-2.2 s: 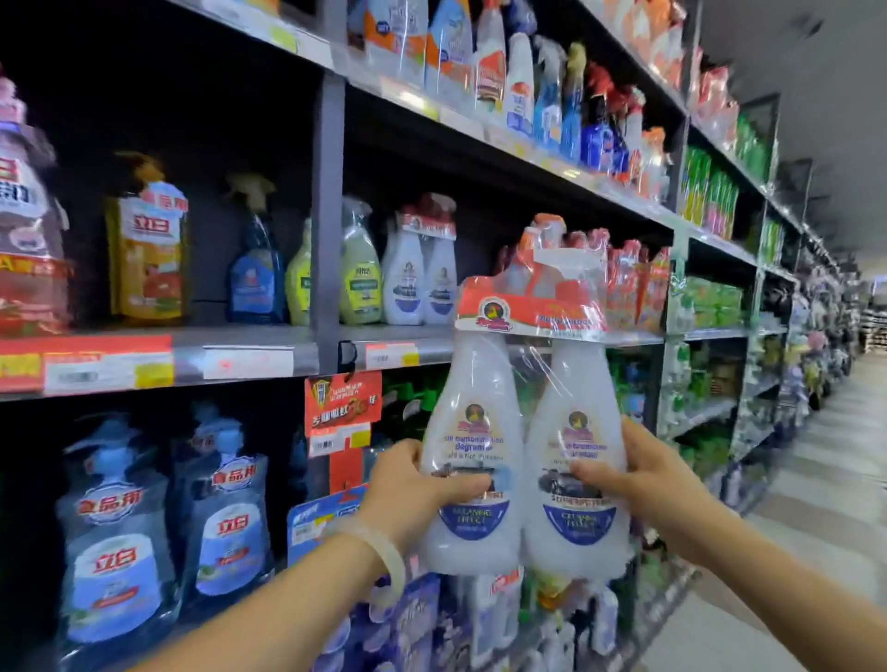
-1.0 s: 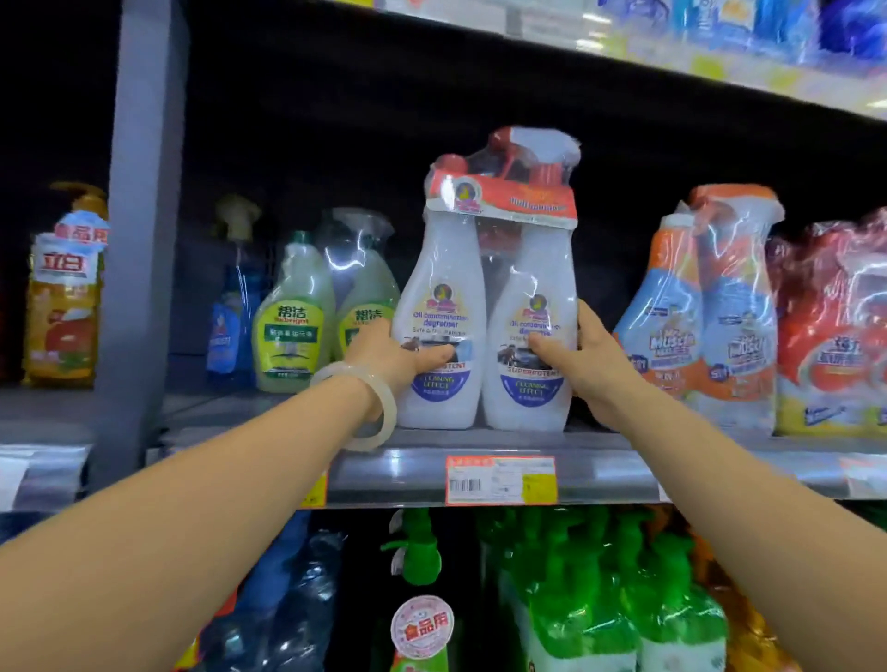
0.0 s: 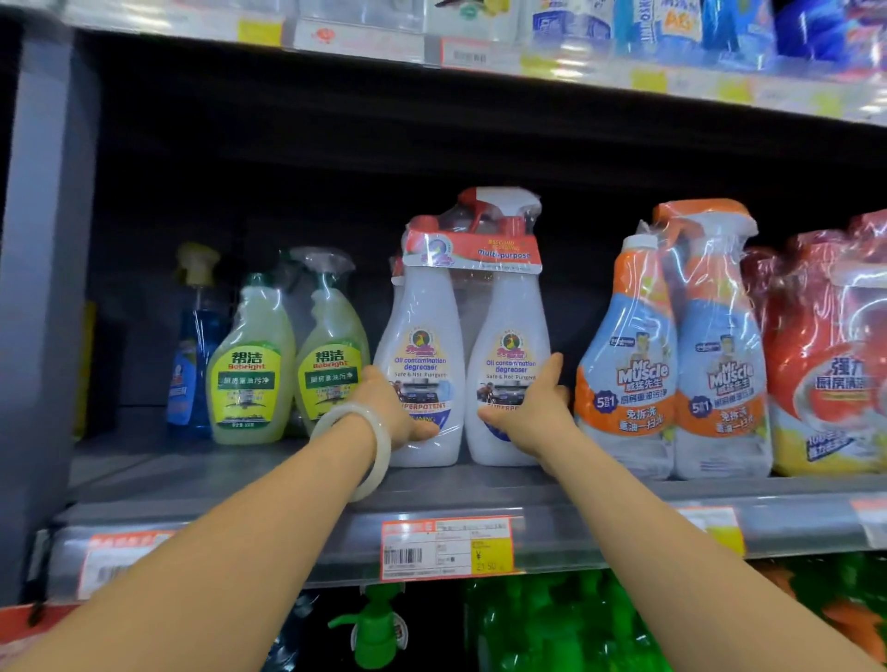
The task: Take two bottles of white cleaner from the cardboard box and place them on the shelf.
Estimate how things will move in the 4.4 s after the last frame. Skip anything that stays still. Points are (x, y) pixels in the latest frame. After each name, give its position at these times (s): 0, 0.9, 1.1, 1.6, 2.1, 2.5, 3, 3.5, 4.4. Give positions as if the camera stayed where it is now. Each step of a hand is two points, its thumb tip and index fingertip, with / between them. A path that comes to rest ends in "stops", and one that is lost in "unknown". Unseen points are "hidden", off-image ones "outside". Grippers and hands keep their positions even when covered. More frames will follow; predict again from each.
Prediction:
left hand: (435, 426)/(381, 381) (356, 431)/(331, 382) (100, 492)/(103, 431) unknown
right hand: (481, 407)/(558, 348) (381, 418)/(437, 347) (109, 493)/(188, 388) unknown

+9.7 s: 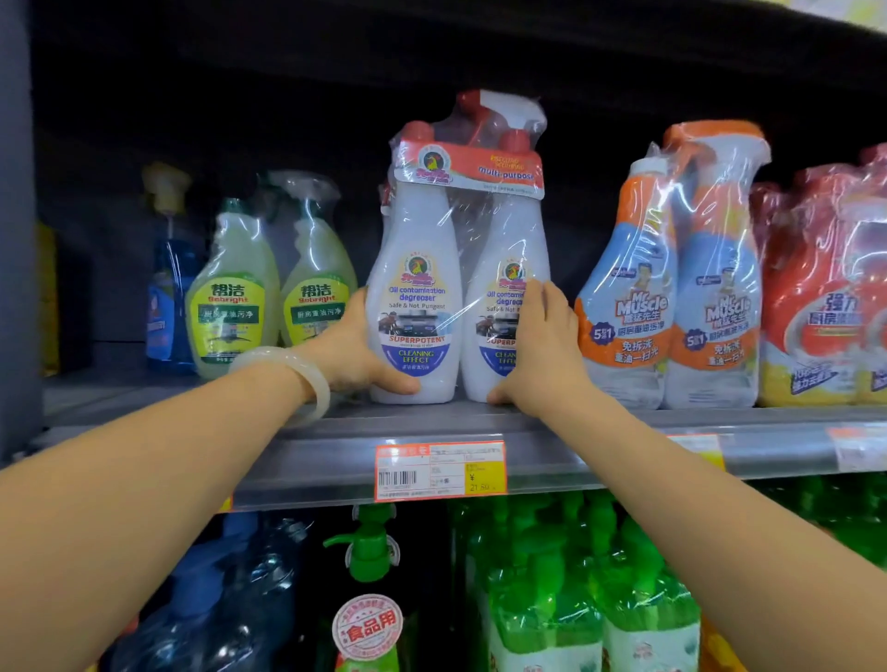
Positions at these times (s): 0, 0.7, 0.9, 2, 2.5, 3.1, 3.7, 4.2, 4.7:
white cleaner bottle twin pack: (464, 263) (463, 261) (462, 239) stops
left hand: (419, 390)/(385, 297) (419, 395)/(382, 304) (389, 382)/(333, 263) unknown
right hand: (481, 391)/(529, 276) (482, 384)/(529, 280) (431, 377)/(506, 282) unknown

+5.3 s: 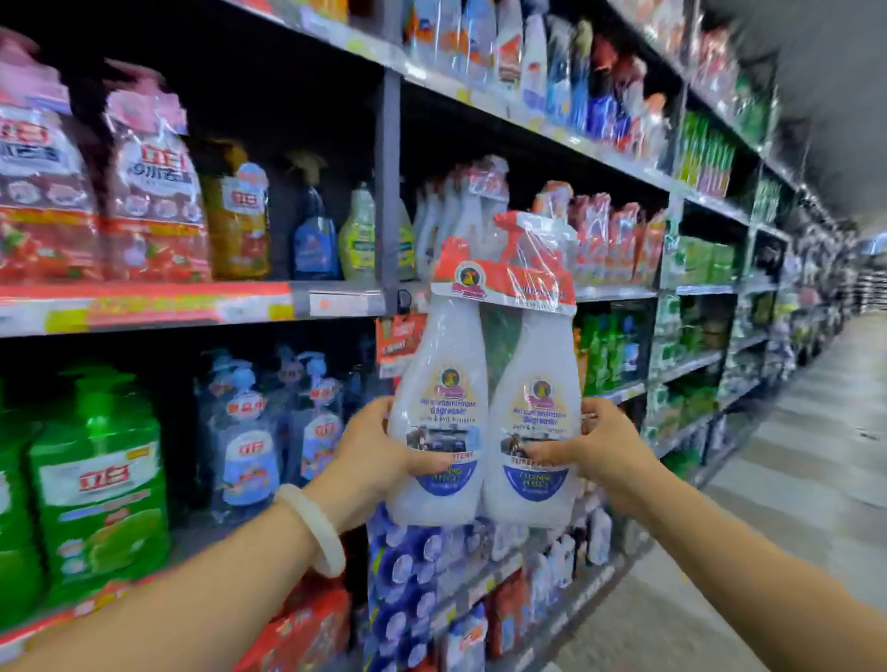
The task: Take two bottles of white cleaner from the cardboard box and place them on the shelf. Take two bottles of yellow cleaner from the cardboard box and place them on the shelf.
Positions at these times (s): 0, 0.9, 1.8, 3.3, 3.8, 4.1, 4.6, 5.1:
white cleaner bottle twin pack: (492, 381) (495, 199) (496, 231) (512, 227) (511, 217) stops
left hand: (447, 466)/(420, 415) (483, 243)/(469, 226) (487, 261)/(463, 241) (503, 271)/(484, 221) (417, 350)/(381, 295) outside/(77, 587) unknown
right hand: (525, 458)/(554, 415) (512, 238)/(520, 225) (502, 268)/(515, 250) (511, 257)/(528, 232) (428, 331)/(416, 291) (260, 596)/(214, 502) unknown

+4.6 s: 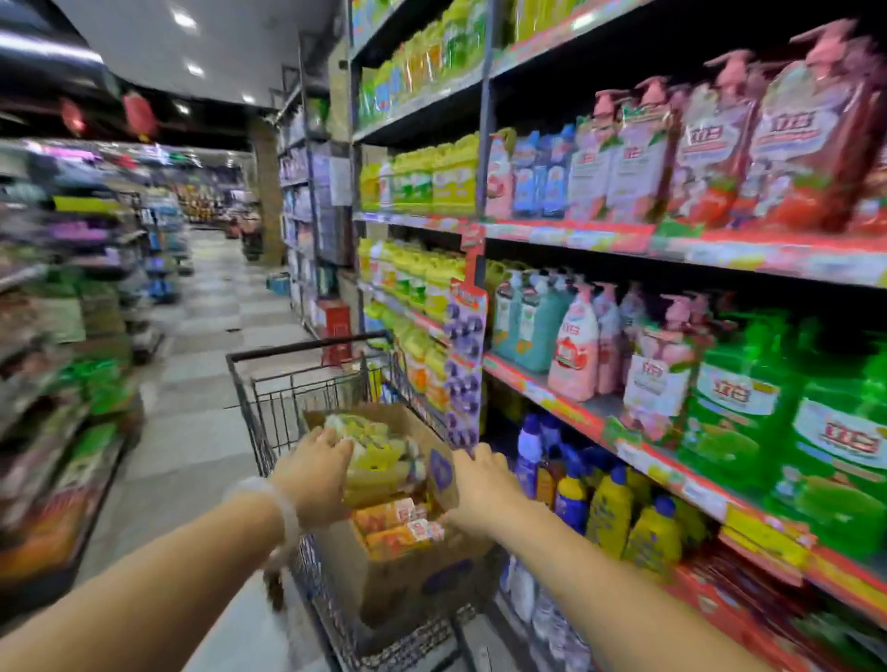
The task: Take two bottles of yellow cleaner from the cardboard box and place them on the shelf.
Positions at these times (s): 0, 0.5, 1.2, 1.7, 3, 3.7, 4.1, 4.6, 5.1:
yellow cleaner bottle twin pack: (367, 443) (367, 443) (364, 448) (366, 448) outside hidden hidden hidden hidden
left hand: (363, 500)/(353, 437) (356, 429)/(356, 398) (359, 428)/(352, 432) (351, 432)/(356, 438) (764, 616)/(761, 454) unknown
right hand: (438, 516)/(457, 460) (404, 450)/(423, 426) (365, 436)/(380, 445) (356, 438)/(364, 454) outside unknown

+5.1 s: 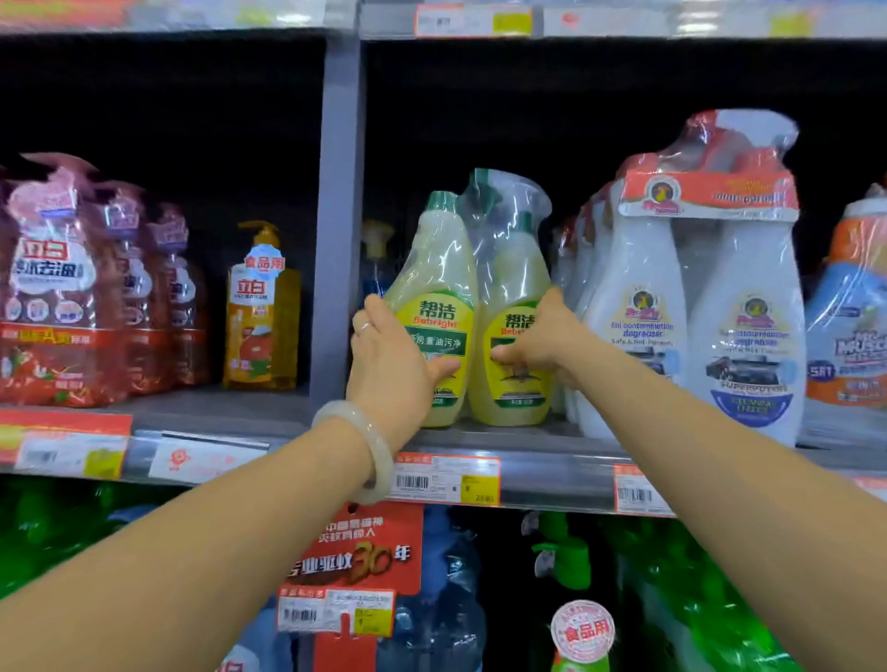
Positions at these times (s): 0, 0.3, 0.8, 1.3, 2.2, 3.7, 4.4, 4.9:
left hand: (459, 357)/(379, 295) (454, 388)/(384, 270) (440, 391)/(387, 298) (431, 389)/(392, 313) (424, 361)/(426, 335) unknown
right hand: (486, 349)/(549, 292) (488, 360)/(544, 280) (481, 384)/(531, 285) (490, 372)/(523, 285) (456, 371)/(484, 318) unknown

